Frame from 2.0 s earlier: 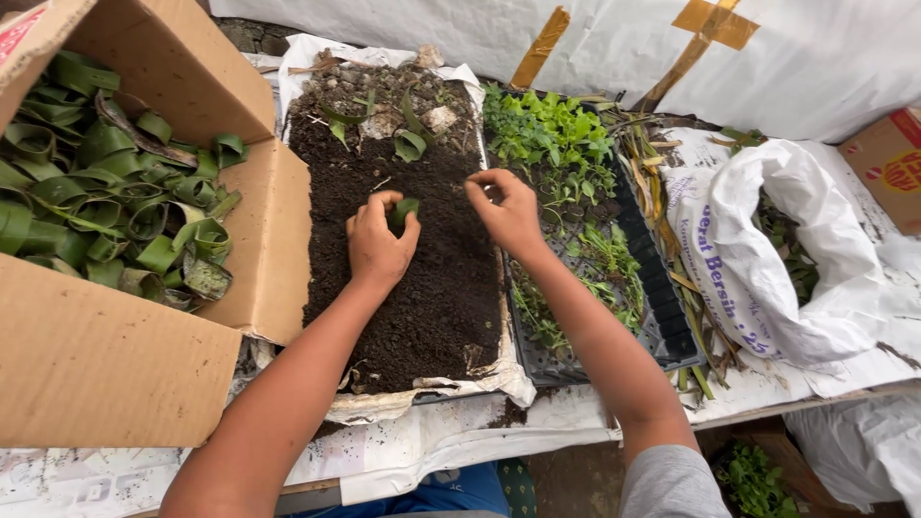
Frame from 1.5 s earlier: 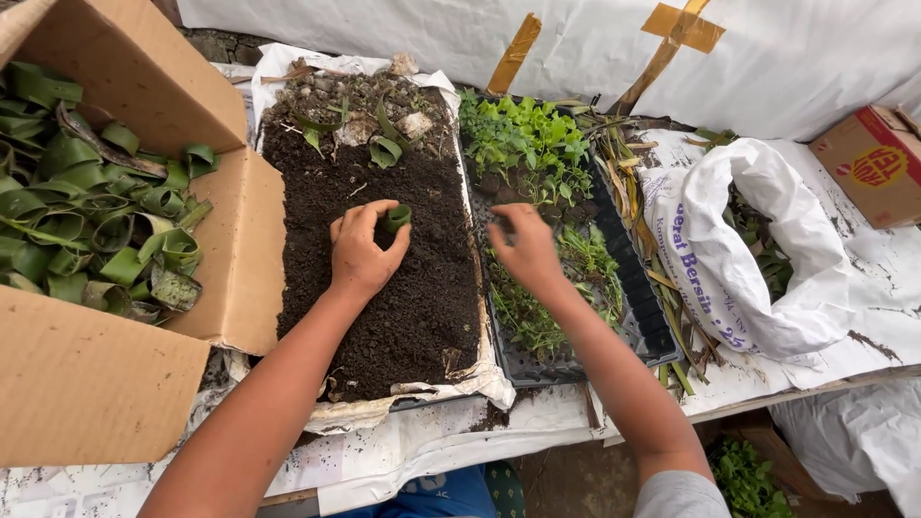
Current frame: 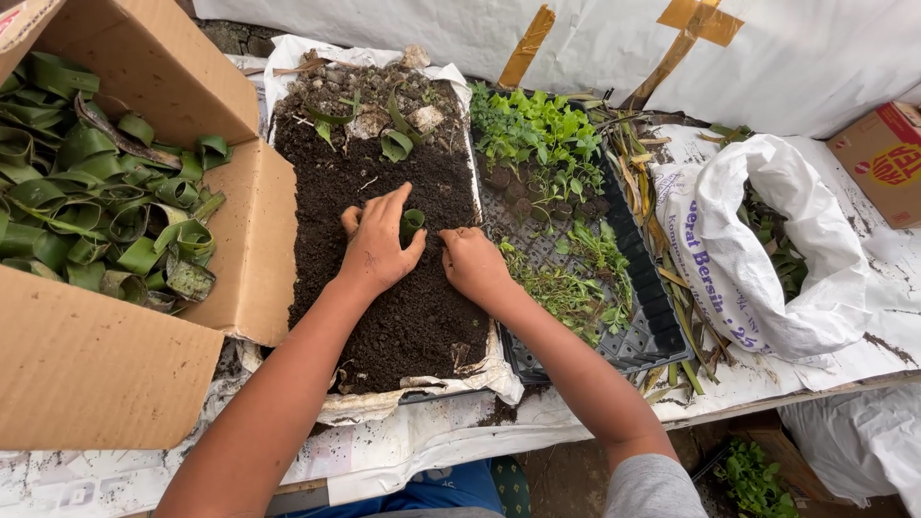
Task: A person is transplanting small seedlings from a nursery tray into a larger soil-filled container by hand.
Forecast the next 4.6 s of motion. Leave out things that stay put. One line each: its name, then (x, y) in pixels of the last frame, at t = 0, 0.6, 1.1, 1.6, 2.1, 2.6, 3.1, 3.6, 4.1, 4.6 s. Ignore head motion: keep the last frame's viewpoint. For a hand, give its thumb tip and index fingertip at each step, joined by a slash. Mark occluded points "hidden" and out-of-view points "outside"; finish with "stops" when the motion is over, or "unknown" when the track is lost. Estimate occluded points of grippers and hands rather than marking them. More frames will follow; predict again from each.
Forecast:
left hand: (421, 231)/(409, 184) (422, 236)/(411, 190) (414, 240)/(395, 179) (420, 248)/(397, 179) (421, 255)/(410, 181) (414, 245)/(406, 185) (416, 242)/(419, 186) (412, 237)/(406, 196) stops
right hand: (448, 250)/(442, 234) (443, 230)/(437, 215) (429, 221)/(411, 204) (421, 220)/(417, 207) (419, 211)/(425, 216) (427, 224)/(421, 215) (435, 255)/(430, 239) (422, 209)/(408, 191) (399, 245)/(405, 204) (405, 247)/(413, 209)

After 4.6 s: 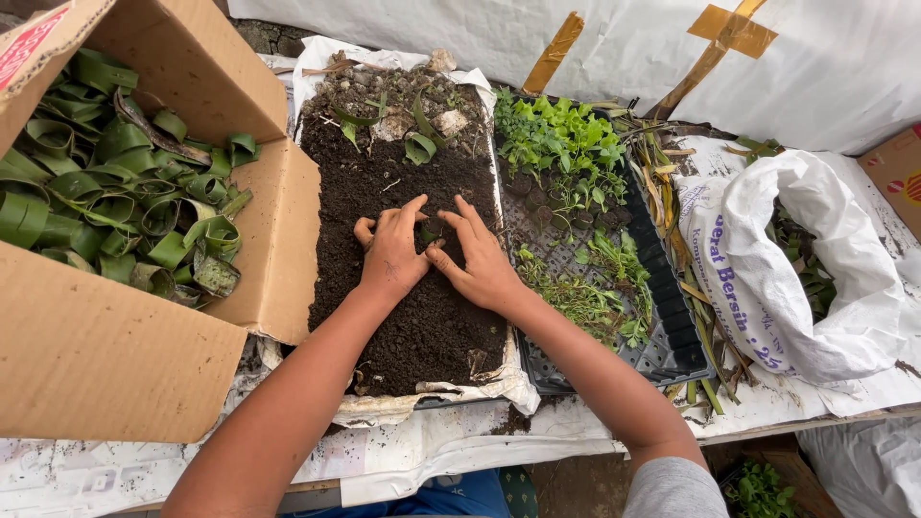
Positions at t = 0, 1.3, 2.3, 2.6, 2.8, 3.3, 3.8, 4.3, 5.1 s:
small green leafy seedling: hidden hidden (625, 261) (625, 261) (627, 263) (642, 257) (640, 256) (591, 242) (508, 260)
left hand: (430, 245)/(423, 196) (433, 244)/(427, 204) (437, 241)/(446, 208) (435, 241)/(441, 214) (434, 242)/(435, 222) (436, 242)/(437, 209) (441, 250)/(436, 219) (453, 245)/(454, 224) (488, 251)/(492, 229)
right hand: (428, 249)/(437, 211) (445, 245)/(436, 232) (629, 234)/(637, 213) (627, 300)/(639, 304) (644, 284)/(647, 298) (651, 269)/(655, 274) (651, 266)/(651, 263) (602, 222)/(590, 219) (489, 265)/(498, 230)

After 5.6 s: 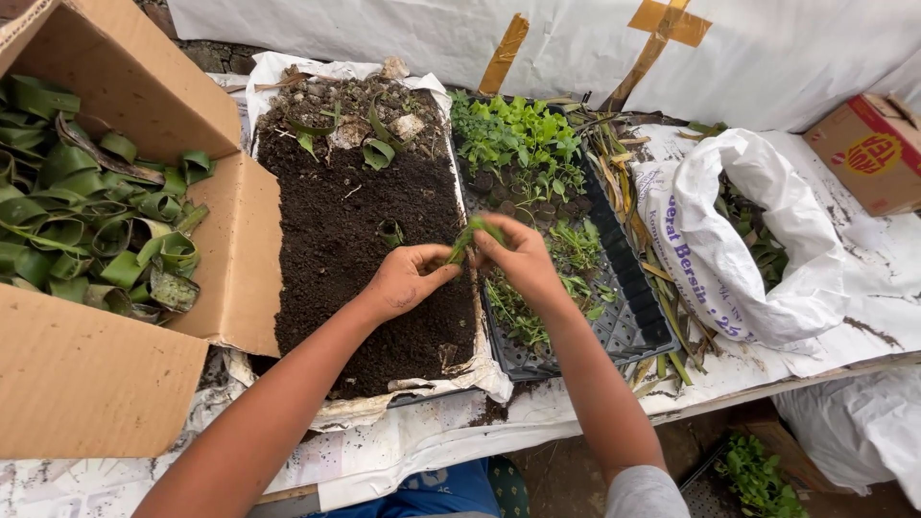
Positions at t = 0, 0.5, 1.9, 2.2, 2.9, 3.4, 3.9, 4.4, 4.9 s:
small green leafy seedling: (469, 236) (394, 159) (365, 180) (359, 205) (386, 224) (369, 214) (357, 209) (364, 214) (350, 213)
left hand: (457, 263)/(464, 254) (422, 183)/(422, 188) (383, 196)/(381, 201) (383, 211)/(376, 213) (383, 222)/(387, 225) (382, 215)/(383, 226) (378, 210)/(376, 236) (383, 224)/(378, 233) (375, 204)/(380, 219)
right hand: (477, 237)/(474, 224) (401, 198)/(404, 193) (388, 223)/(391, 212) (386, 245)/(391, 232) (396, 275)/(411, 213) (404, 239)/(408, 226) (400, 235)/(400, 224) (398, 278)/(407, 257) (403, 226)/(391, 210)

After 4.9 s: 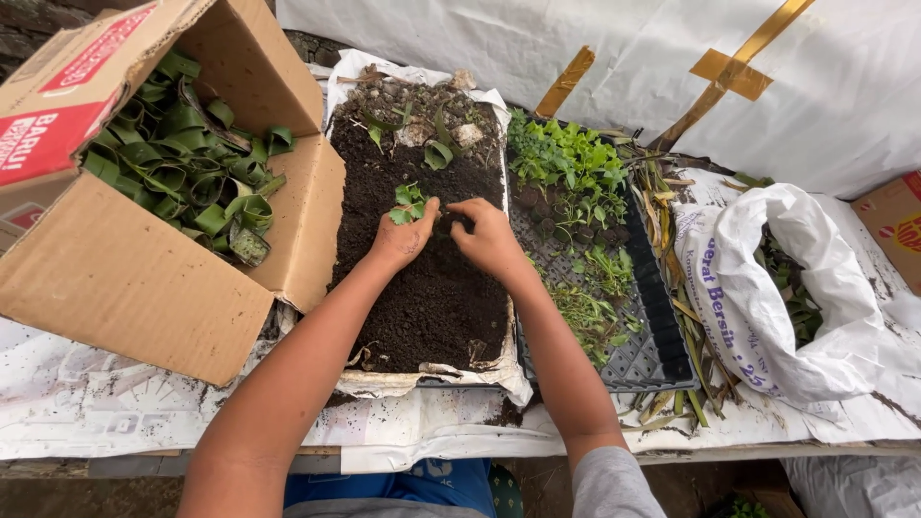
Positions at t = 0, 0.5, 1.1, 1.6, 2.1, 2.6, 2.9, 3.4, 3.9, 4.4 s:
small rolled green leaf pot: (440, 226) hidden hidden (437, 225) (443, 227) (449, 230) (447, 230) (454, 240) hidden hidden
small green leafy seedling: (410, 204) (418, 205) (415, 204) (427, 204) (417, 208) (416, 204) (416, 201) (447, 237) (440, 232) (422, 220)
left hand: (433, 200)/(433, 215) (437, 216)/(432, 222) (439, 211)/(431, 217) (450, 225)/(433, 196) (448, 221)/(441, 210) (449, 216)/(453, 225) (451, 200)/(454, 214) (471, 227)/(454, 199) (457, 222)/(448, 207) (451, 214)/(446, 201)
right hand: (455, 224)/(447, 208) (457, 226)/(443, 208) (452, 244)/(436, 221) (455, 235)/(504, 182) (433, 270)/(461, 223) (462, 232)/(460, 214) (465, 217)/(468, 182) (462, 231)/(465, 206) (441, 277)/(466, 233) (450, 270)/(450, 249)

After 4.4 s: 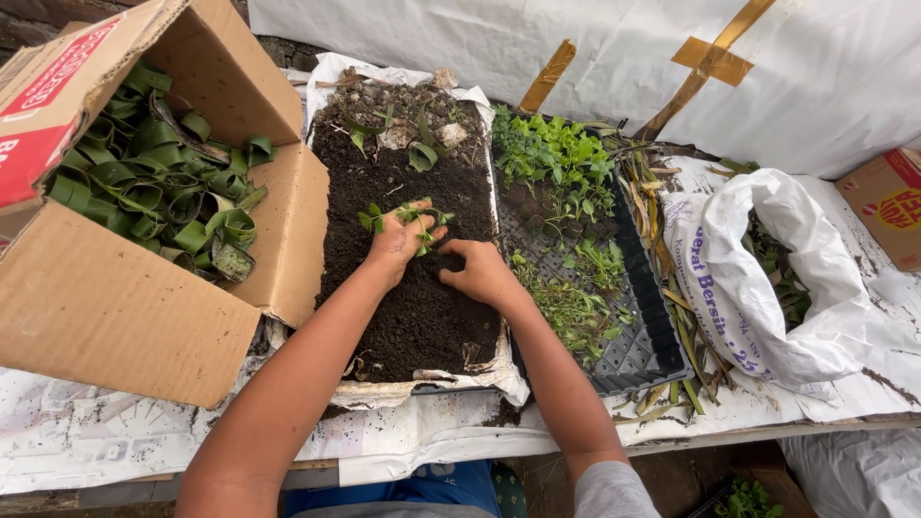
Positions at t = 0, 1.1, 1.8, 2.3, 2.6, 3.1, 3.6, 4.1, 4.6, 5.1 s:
small rolled green leaf pot: hidden (440, 238) (440, 236) (446, 232) (439, 239) (449, 240) (454, 238) (451, 232) (459, 240) (469, 241)
small green leafy seedling: (409, 223) (410, 224) (412, 222) (411, 218) (408, 220) (422, 233) (430, 233) (418, 219) (417, 212) (429, 209)
left hand: (437, 216)/(432, 203) (453, 215)/(436, 215) (446, 211)/(438, 215) (459, 197)/(439, 205) (458, 218)/(434, 219) (459, 223)/(454, 230) (469, 235)/(454, 232) (446, 199)/(449, 231) (424, 186)/(423, 214) (470, 223)/(460, 230)
right hand: (439, 272)/(439, 251) (458, 235)/(460, 227) (449, 280)/(444, 260) (469, 213)/(460, 193) (476, 234)/(468, 196) (465, 235)/(464, 204) (465, 220)/(460, 211) (441, 239)/(471, 188) (446, 242)/(482, 194) (452, 237)/(495, 191)

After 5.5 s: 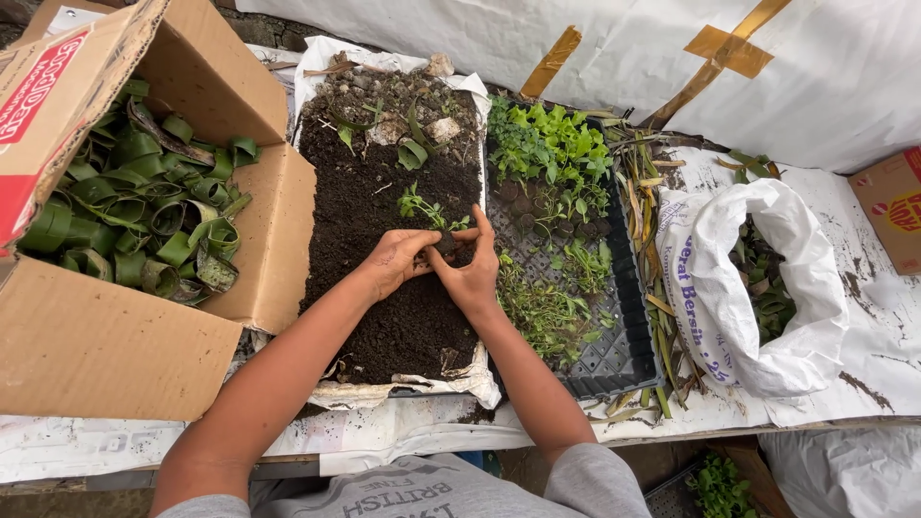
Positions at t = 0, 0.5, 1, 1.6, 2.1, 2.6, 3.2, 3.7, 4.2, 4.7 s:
small rolled green leaf pot: (450, 250) (452, 255) (454, 253) (451, 255) (419, 243) (417, 244) (427, 242) stops
small green leafy seedling: (426, 211) (421, 222) (420, 226) (416, 231) (402, 224) (390, 210) (403, 213) stops
left hand: (444, 232)/(448, 237) (442, 244)/(445, 242) (441, 247)/(442, 245) (435, 250)/(436, 245) (427, 229)/(420, 223) (425, 219)/(420, 224) (433, 225)/(432, 240) (430, 222)/(431, 238) (432, 227)/(433, 245) (433, 228)/(433, 235)
right hand: (434, 247)/(480, 207) (431, 250)/(472, 208) (436, 249)/(474, 209) (435, 251)/(470, 209) (403, 279)/(423, 248) (434, 260)/(423, 248) (465, 216)/(451, 192) (438, 252)/(434, 233) (436, 255)/(434, 236) (439, 248)/(436, 225)

